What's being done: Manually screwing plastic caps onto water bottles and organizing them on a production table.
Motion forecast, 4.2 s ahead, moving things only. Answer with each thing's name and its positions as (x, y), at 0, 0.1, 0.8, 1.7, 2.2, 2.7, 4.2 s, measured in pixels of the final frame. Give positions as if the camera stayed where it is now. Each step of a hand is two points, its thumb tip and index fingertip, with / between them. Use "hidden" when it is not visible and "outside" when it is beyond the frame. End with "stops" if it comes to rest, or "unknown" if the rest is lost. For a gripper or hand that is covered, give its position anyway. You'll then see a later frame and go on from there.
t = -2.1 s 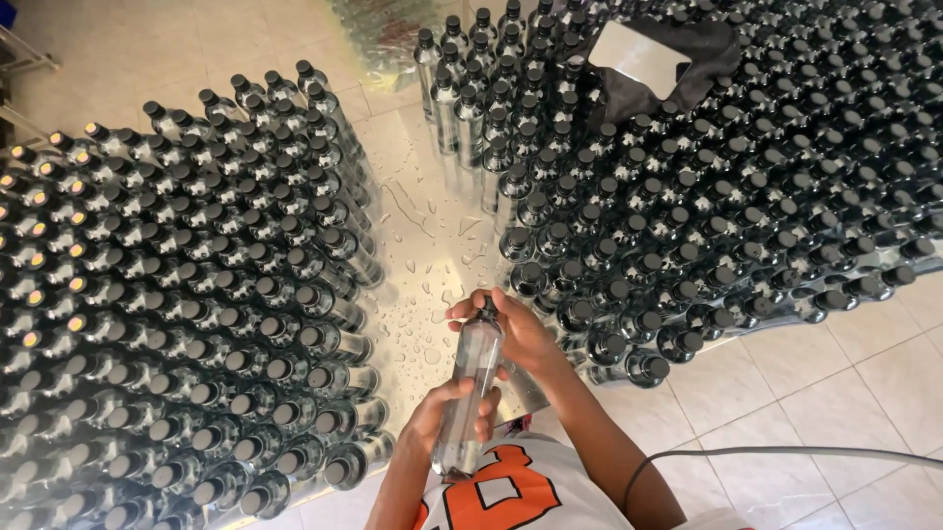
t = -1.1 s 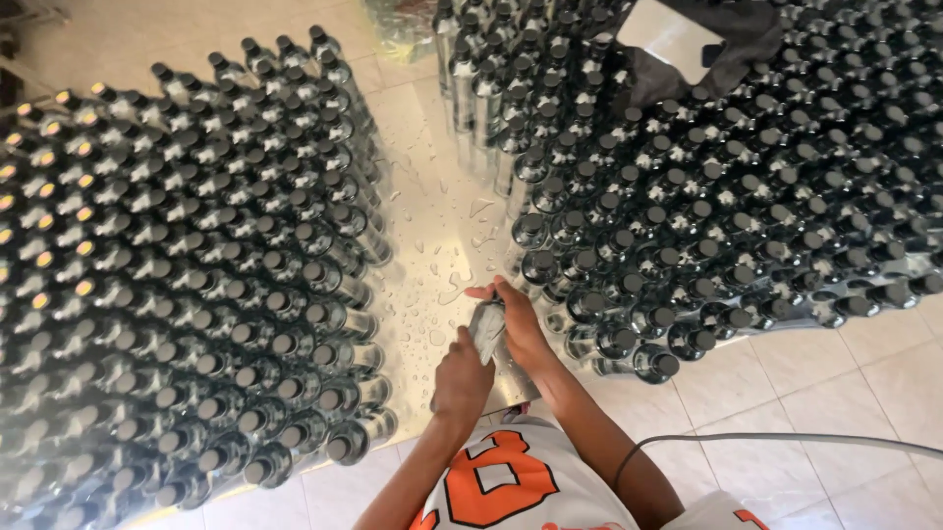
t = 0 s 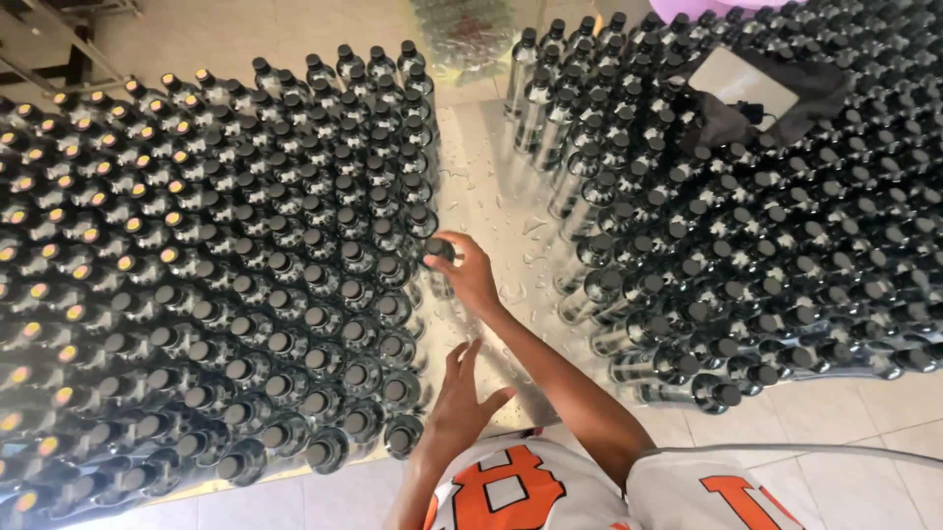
clear water bottle with black cap: (586, 297) (586, 297) (586, 297) (586, 297) (585, 292) (563, 328) (498, 357)
left hand: (509, 388)/(476, 339) (506, 390)/(477, 345) (496, 394)/(482, 359) (547, 426)/(544, 420) (564, 427)/(561, 415) (551, 392)/(529, 344) (535, 362)/(517, 345)
right hand: (427, 256)/(435, 235) (424, 254)/(435, 229) (427, 277)/(440, 264) (485, 293)/(474, 300) (600, 266)/(613, 257) (562, 309)/(574, 301) (562, 301)/(536, 284)

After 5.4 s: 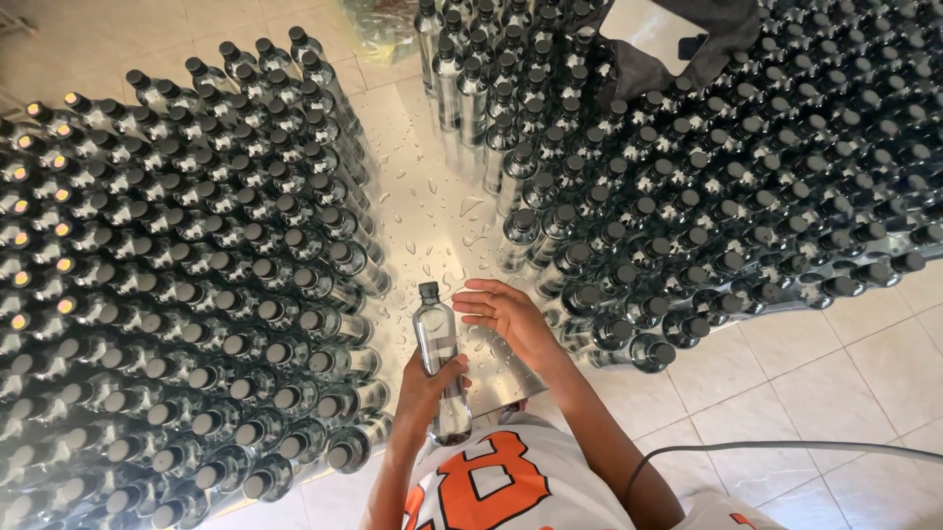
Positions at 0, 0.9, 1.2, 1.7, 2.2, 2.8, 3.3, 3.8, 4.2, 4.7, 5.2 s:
clear water bottle with black cap: (441, 364) (449, 359) (448, 359) (435, 354) (447, 368) (451, 365) (451, 363) (454, 369) (455, 373) stops
left hand: (464, 358)/(456, 353) (468, 348)/(464, 346) (466, 349)/(461, 343) (465, 360)/(446, 332) (474, 374)/(468, 360) (478, 362)/(464, 351) (480, 363)/(466, 350) (480, 369)/(475, 367) (476, 370)/(487, 356) (477, 369)/(484, 362) (478, 373)/(488, 364)
right hand: (486, 295)/(466, 286) (447, 276)/(426, 281) (442, 276)/(423, 280) (462, 316)/(460, 291) (470, 274)/(433, 272) (448, 285)/(446, 287) (465, 279)/(441, 280) (474, 277)/(437, 275) (464, 281)/(444, 294) (476, 268)/(430, 277) (468, 281)/(448, 299)

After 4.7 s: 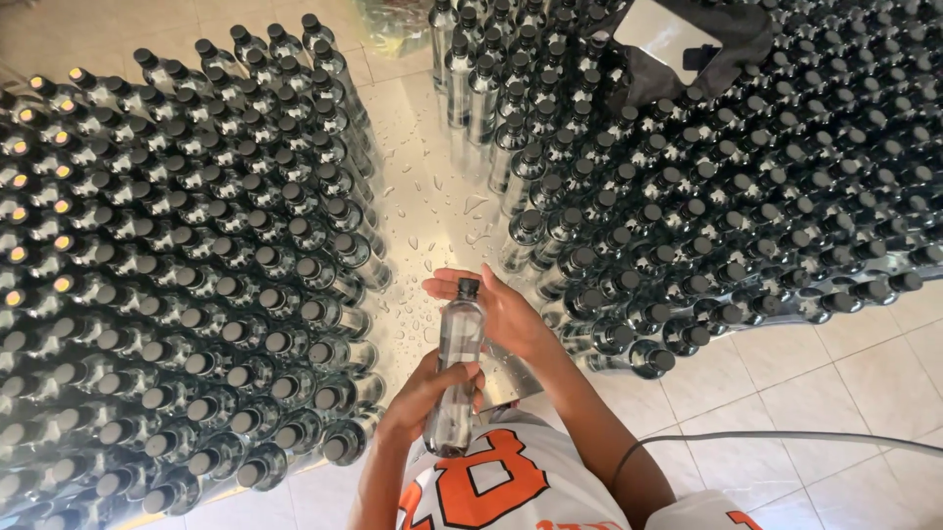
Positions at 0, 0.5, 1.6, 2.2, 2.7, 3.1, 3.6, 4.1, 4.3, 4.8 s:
clear water bottle with black cap: (457, 368) (459, 374) (461, 380) (473, 355) (437, 365) (427, 346) (432, 329) (369, 300) stops
left hand: (479, 368)/(485, 362) (480, 372)/(489, 364) (475, 374)/(490, 364) (484, 374)/(463, 344) (447, 366)/(446, 337) (440, 357)/(446, 318) (448, 403)/(409, 350) (422, 439)/(411, 404) (431, 441)/(426, 408) (453, 436)/(453, 403)
right hand: (483, 267)/(435, 274) (474, 279)/(453, 297) (468, 285)/(462, 304) (496, 292)/(482, 305) (488, 321)/(475, 331) (479, 304)/(457, 317) (412, 325)/(421, 301) (372, 321)/(384, 282) (376, 321)/(386, 295) (389, 330)/(381, 305)

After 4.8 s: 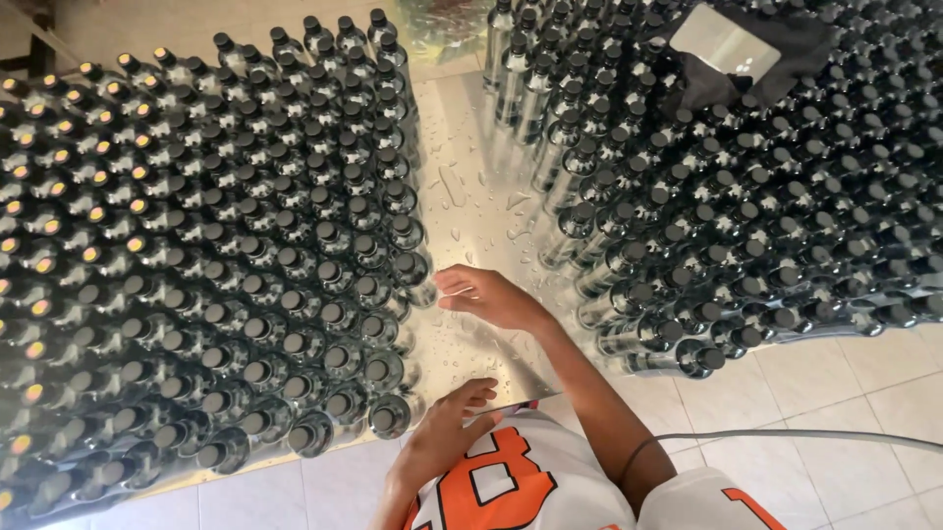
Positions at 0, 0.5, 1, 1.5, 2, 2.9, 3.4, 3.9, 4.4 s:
clear water bottle with black cap: (567, 236) (567, 236) (564, 243) (543, 304) (524, 333) (523, 392) (526, 373) (515, 362) (493, 348)
left hand: (500, 411)/(498, 382) (513, 394)/(509, 372) (535, 390)/(530, 367) (538, 355)/(510, 300) (559, 346)/(541, 336) (571, 377)/(550, 383) (567, 375)/(551, 372) (534, 381)/(504, 359) (513, 366)/(495, 351)
right hand: (442, 304)/(432, 281) (526, 247)/(531, 219) (557, 227)/(574, 224) (532, 286)/(538, 283) (541, 262)/(518, 270) (528, 309)/(505, 319) (545, 282)/(509, 283) (522, 290)/(521, 305) (552, 284)/(526, 278)

